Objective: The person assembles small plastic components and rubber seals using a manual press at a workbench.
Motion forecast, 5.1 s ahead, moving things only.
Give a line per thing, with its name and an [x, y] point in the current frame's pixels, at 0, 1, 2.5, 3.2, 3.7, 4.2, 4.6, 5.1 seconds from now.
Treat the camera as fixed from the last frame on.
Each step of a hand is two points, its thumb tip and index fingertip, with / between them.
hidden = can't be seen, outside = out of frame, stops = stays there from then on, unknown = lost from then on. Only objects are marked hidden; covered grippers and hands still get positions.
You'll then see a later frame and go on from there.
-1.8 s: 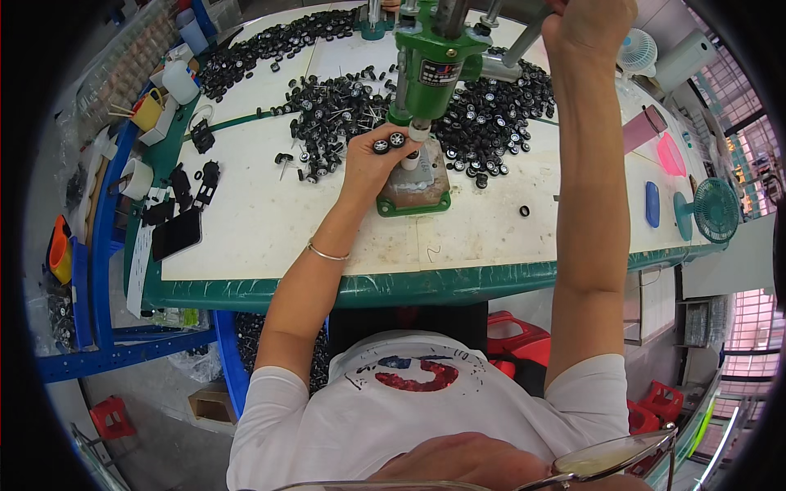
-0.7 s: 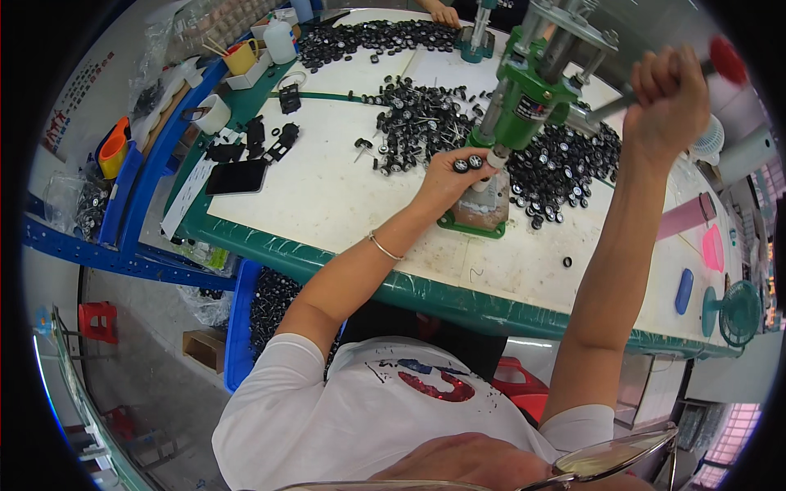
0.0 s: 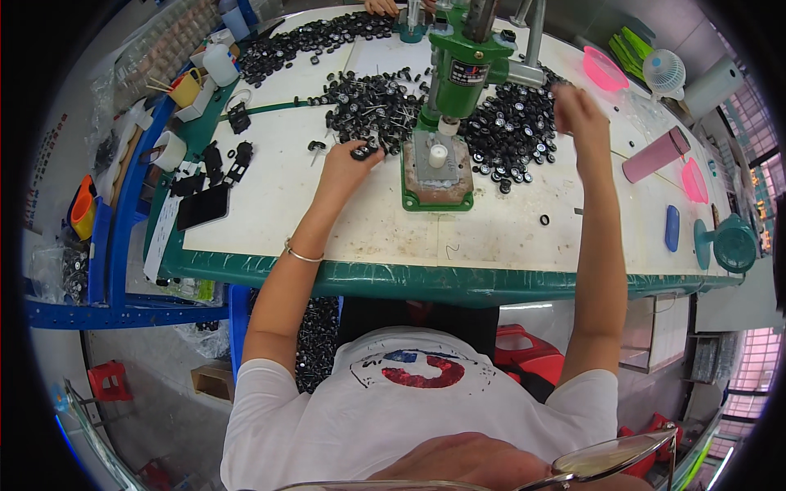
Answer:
press lever with red knob: [537, 27] [537, 27] [537, 27] [539, 27] [524, 38] [548, 60] [559, 63] [538, 53]
bunch of black wheels on axles: [365, 151] [362, 143] [416, 138] [429, 134] [419, 135] [415, 140] [411, 140] [407, 141]
left hand: [381, 155]/[372, 153] [381, 137]/[380, 135] [437, 145]/[435, 136] [446, 143]/[444, 131] [444, 144]/[442, 129] [440, 147]/[437, 133] [437, 146]/[434, 134] [436, 149]/[431, 133]
right hand: [557, 92]/[553, 95] [538, 208]/[540, 201] [448, 149]/[454, 126] outside outside [658, 26]/[638, 55] outside/[634, 39] outside/[612, 37]

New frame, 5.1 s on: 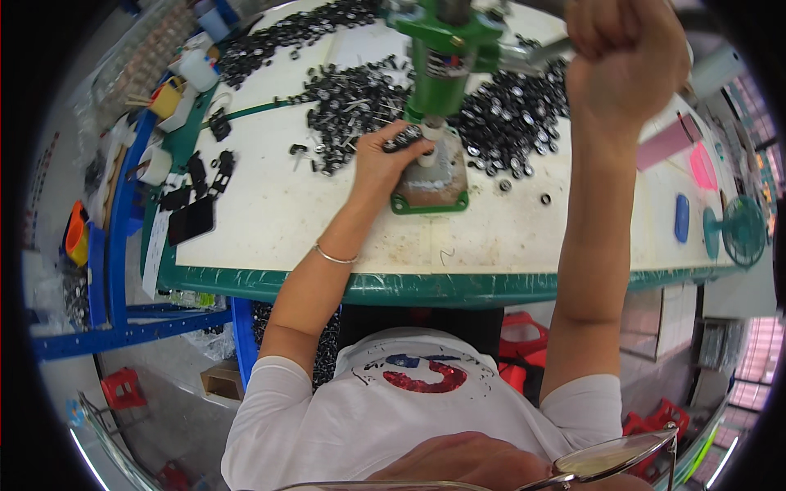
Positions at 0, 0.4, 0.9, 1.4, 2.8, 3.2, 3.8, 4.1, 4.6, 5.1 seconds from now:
press lever with red knob: [559, 48] [567, 53] [559, 39] [563, 44] [549, 46] [544, 24] [541, 18] stops
bunch of black wheels on axles: [402, 139] [414, 140] [408, 135] [405, 136] [409, 148] [398, 138] [394, 152] [392, 151] [425, 159] [402, 151]
small black toy wheel: [435, 152] [435, 152] [435, 152] [435, 152] hidden hidden hidden hidden [456, 160] hidden
left hand: [434, 147]/[428, 128] [441, 149]/[437, 136] [439, 142]/[434, 130] [436, 143]/[432, 131] [439, 149]/[442, 137] [426, 139]/[428, 131] [396, 120]/[414, 120] [393, 120]/[411, 120] [446, 164]/[452, 169] [410, 126]/[427, 124]

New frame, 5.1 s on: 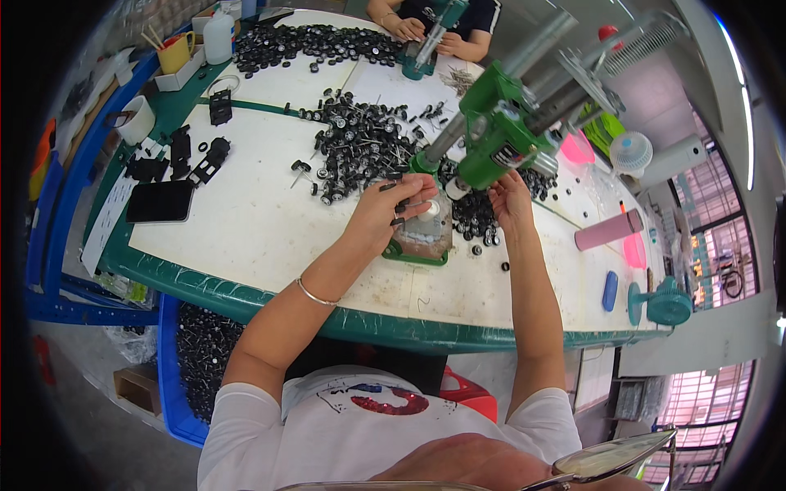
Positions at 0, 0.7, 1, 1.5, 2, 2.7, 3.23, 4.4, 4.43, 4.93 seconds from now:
bunch of black wheels on axles: [400, 200] [397, 187] [394, 189] [387, 183] [391, 181] [410, 197] [358, 165] [357, 183] [358, 183] [404, 183]
small black toy wheel: hidden hidden hidden hidden hidden [461, 224] [431, 204] stops
left hand: [417, 180]/[428, 181] [422, 179]/[432, 187] [414, 182]/[425, 176] [417, 187]/[419, 176] [414, 193]/[420, 176] [425, 212]/[430, 193] [386, 174]/[382, 176] [376, 166]/[373, 165] [379, 168]/[377, 165] [426, 196]/[421, 187]
right hand: [498, 166]/[498, 159] [470, 96]/[471, 88] [487, 111]/[480, 104] [499, 210]/[497, 201] [488, 221]/[485, 214] [432, 212]/[438, 195] [427, 211]/[429, 198] [487, 239]/[482, 224] [489, 238]/[484, 223] [535, 204]/[530, 190]

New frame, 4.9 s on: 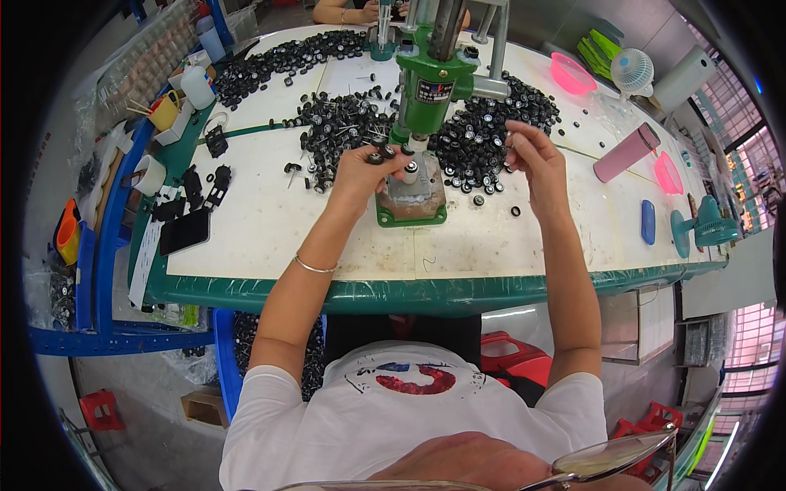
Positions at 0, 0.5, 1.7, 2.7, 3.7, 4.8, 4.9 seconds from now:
press lever with red knob: [500, 43] [496, 45] [515, 73] [497, 50] stops
bunch of black wheels on axles: [382, 155] [386, 151] [383, 158] [354, 168] [359, 159] [384, 153] [384, 154]
small black toy wheel: [479, 200] [479, 200] [479, 200] [479, 200] [410, 165] stops
left hand: [405, 160]/[401, 154] [417, 160]/[413, 151] [412, 162]/[411, 155] [359, 170]/[350, 170] [382, 160]/[381, 156] [419, 156]/[416, 151] unknown
right hand: [516, 137]/[508, 126] outside [604, 22]/[588, 47] [487, 187]/[490, 180] [409, 174]/[408, 159] outside outside

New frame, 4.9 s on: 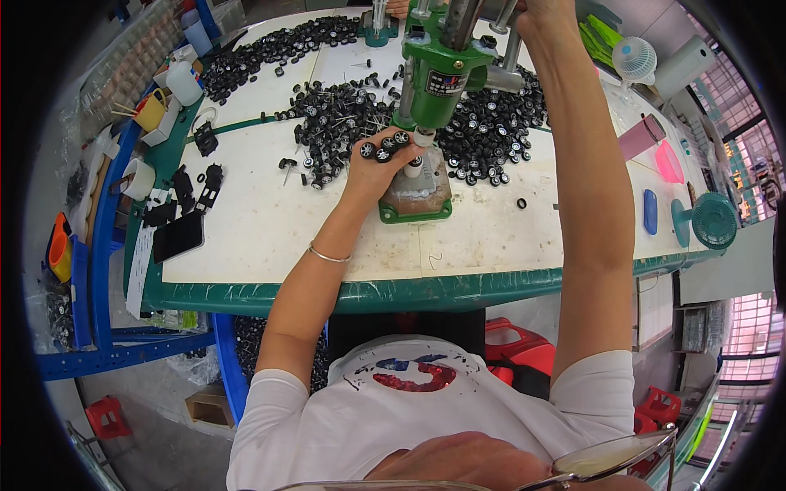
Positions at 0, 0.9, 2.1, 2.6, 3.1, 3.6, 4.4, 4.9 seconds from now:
press lever with red knob: [515, 39] [557, 75] [512, 35] [512, 35] [512, 35] [512, 35] [515, 33] [522, 54]
bunch of black wheels on axles: [386, 147] [384, 155] [364, 153] [318, 153] [355, 152] [365, 152] [386, 142] [383, 148]
small black toy wheel: hidden hidden hidden hidden [437, 159] [413, 158] stops
right hand: outside [618, 29]/[603, 62] [524, 141]/[519, 145] [492, 180]/[498, 178] [442, 165]/[444, 154] [411, 169]/[411, 150] outside outside

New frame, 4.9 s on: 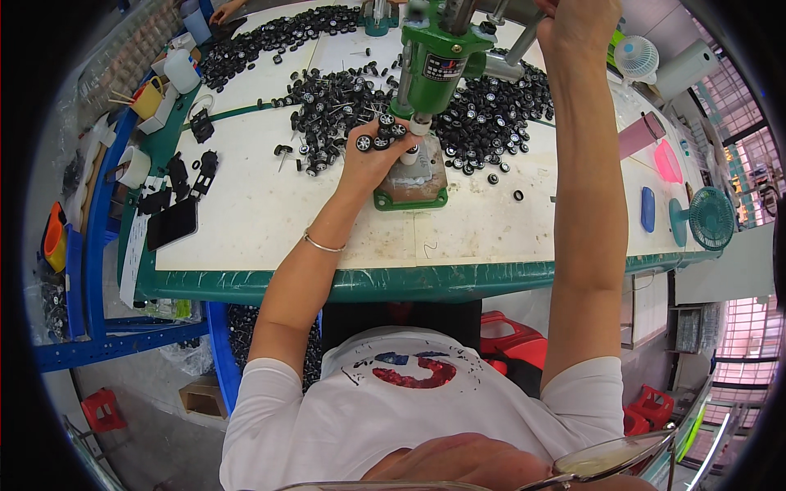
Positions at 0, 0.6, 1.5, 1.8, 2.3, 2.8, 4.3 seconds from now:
press lever with red knob: [524, 39] [539, 53] [518, 24] stops
bunch of black wheels on axles: [381, 135] [381, 135] [338, 129] [337, 115] [347, 131] [359, 136] [381, 128]
small black toy wheel: [493, 179] [493, 179] [493, 179] [493, 179] [484, 169] [410, 145] [412, 147]
left hand: [418, 139]/[414, 131] [418, 141]/[413, 133] [362, 134]/[353, 133] [358, 123]/[350, 125] [368, 147]/[358, 147] [358, 145]/[350, 137] [420, 139]/[412, 111]
right hand: outside [616, 6]/[603, 43] [536, 54]/[520, 60] [501, 168]/[501, 166] [483, 174]/[486, 166] [411, 141]/[410, 135] outside

